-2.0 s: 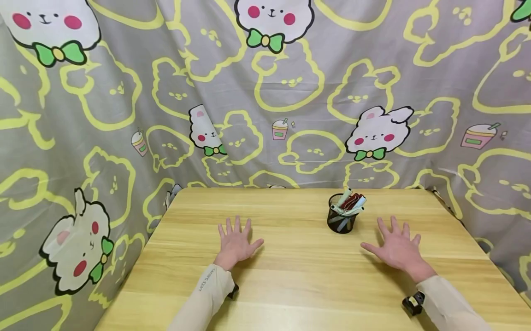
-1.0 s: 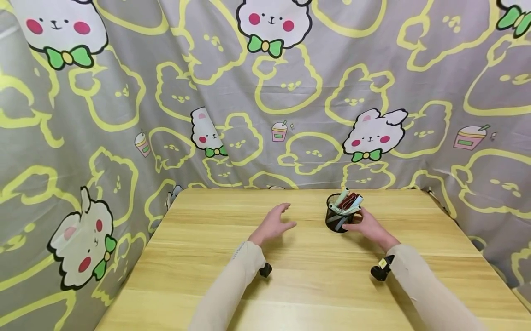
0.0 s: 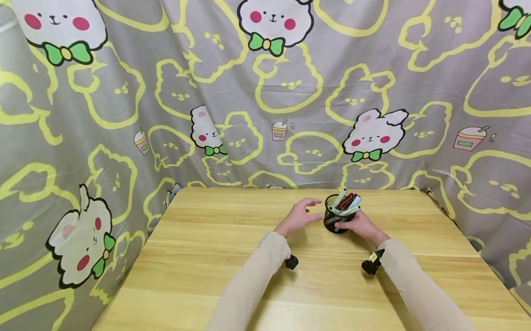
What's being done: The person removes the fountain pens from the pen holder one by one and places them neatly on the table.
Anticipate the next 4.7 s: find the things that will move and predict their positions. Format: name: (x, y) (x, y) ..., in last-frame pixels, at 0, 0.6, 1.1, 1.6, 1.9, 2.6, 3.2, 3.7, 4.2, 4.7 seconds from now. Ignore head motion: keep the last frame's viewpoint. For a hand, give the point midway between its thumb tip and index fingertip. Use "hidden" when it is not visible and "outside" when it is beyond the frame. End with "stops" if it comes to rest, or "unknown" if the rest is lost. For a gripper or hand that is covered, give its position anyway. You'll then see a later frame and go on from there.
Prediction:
pale green fountain pen: (339, 213) (340, 217) (341, 219) (341, 218) (340, 217) (333, 208) (319, 196) (298, 198) (282, 213) (273, 222)
left hand: (324, 210) (336, 214) (342, 217) (340, 214) (340, 211) (332, 196) (314, 180) (293, 183) (279, 192) (272, 201)

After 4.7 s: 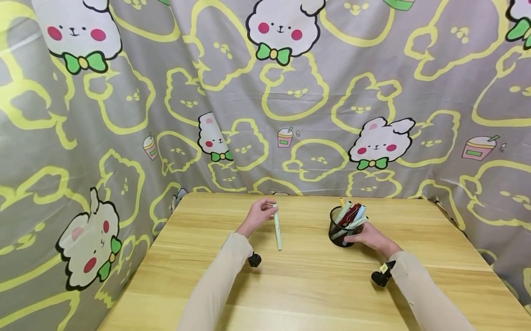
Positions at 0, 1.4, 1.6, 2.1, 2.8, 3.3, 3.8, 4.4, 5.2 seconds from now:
pale green fountain pen: (277, 228) (293, 234) (296, 234) (298, 235) (295, 234) (291, 234) (294, 236) (296, 236) (281, 236)
left hand: (277, 207) (290, 220) (293, 220) (296, 221) (296, 221) (296, 223) (296, 223) (296, 223) (297, 214)

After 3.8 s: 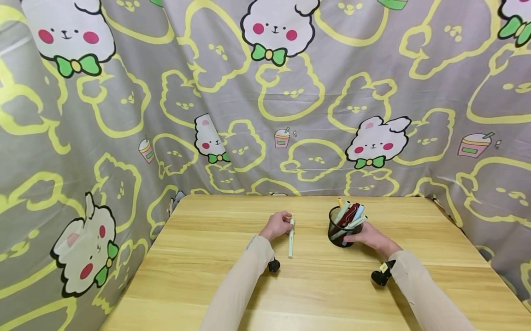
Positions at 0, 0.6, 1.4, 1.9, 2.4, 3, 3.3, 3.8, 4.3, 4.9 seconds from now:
pale green fountain pen: (291, 238) (293, 238) (274, 245) stops
yellow fountain pen: (341, 202) (340, 202) (336, 210) (334, 213) (332, 214) (334, 214) (333, 215) (333, 214) (331, 215) (325, 211)
left hand: (294, 223) (294, 223) (295, 214) (310, 211) (325, 211) (334, 212) (335, 213) (335, 212) (329, 206) (317, 195)

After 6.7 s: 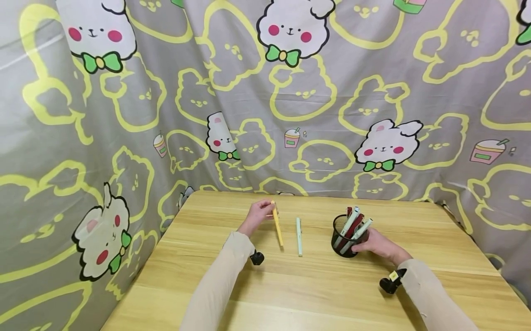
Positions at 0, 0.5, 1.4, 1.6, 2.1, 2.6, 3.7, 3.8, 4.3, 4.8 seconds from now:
yellow fountain pen: (278, 225) (281, 231) (290, 234) (291, 233) (291, 233) (293, 234) (289, 236) (289, 236) (290, 231) (290, 231)
left hand: (276, 207) (280, 213) (288, 220) (288, 220) (290, 221) (292, 222) (288, 223) (288, 224) (288, 224) (306, 213)

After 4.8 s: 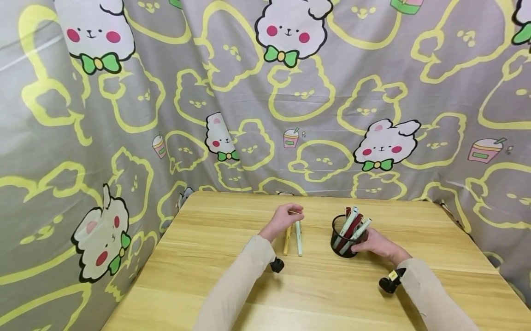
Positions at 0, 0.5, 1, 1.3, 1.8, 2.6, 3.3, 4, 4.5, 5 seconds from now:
pale green fountain pen: (348, 222) (348, 223) (346, 223) (345, 224) (345, 223) (345, 224) (340, 223) (327, 211) (301, 206) (285, 212)
left hand: (305, 213) (332, 214) (347, 215) (352, 214) (354, 216) (355, 218) (348, 212) (324, 194) (300, 188) (283, 192)

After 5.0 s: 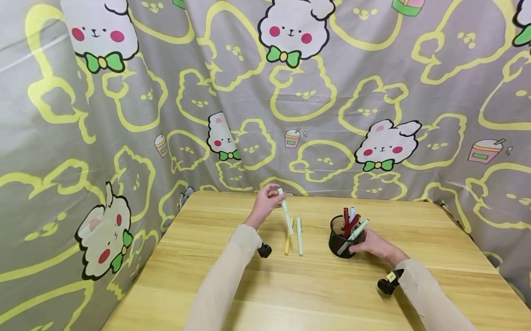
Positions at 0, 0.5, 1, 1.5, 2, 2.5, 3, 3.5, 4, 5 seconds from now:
pale green fountain pen: (286, 211) (275, 220) (275, 229) (279, 231) (283, 233) (287, 235) (286, 235) (286, 236) (280, 237) (280, 237)
left hand: (284, 192) (276, 200) (276, 210) (276, 214) (280, 219) (283, 220) (283, 220) (283, 221) (282, 221) (305, 212)

